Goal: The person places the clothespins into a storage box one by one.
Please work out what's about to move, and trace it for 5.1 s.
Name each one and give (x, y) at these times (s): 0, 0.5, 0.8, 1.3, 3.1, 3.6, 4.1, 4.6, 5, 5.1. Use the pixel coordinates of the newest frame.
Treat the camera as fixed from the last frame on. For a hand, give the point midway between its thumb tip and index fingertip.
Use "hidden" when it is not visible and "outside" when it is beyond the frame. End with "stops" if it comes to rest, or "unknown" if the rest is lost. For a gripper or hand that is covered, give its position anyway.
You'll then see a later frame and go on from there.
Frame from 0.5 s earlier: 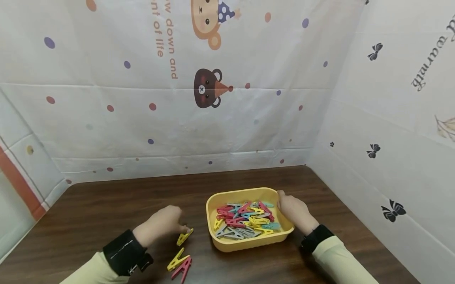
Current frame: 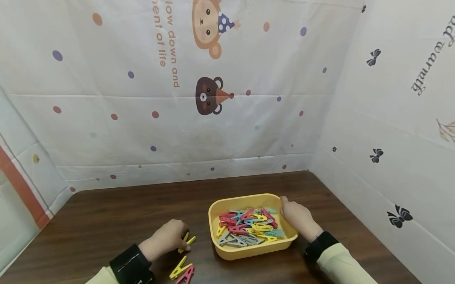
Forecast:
yellow clothespin: (186, 241) (186, 230) (200, 206) hidden hidden hidden hidden hidden hidden hidden
yellow clothespin: (179, 269) (179, 269) (179, 269) (179, 269) (179, 267) (185, 254) (211, 203) (260, 202) (268, 217) hidden
left hand: (187, 248) (184, 233) (202, 211) (256, 223) (184, 264) (185, 258) (214, 206) (261, 205) (268, 220) (267, 222)

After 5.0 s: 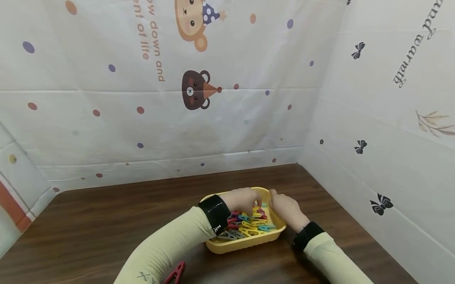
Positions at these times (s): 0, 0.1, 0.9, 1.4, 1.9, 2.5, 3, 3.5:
red clothespin: (176, 273) (176, 273) (176, 273) (180, 268) (179, 270) (199, 206) (241, 191) hidden
left hand: (257, 214) (256, 216) (211, 224) (182, 274) (177, 283) (200, 216) (245, 193) (240, 202)

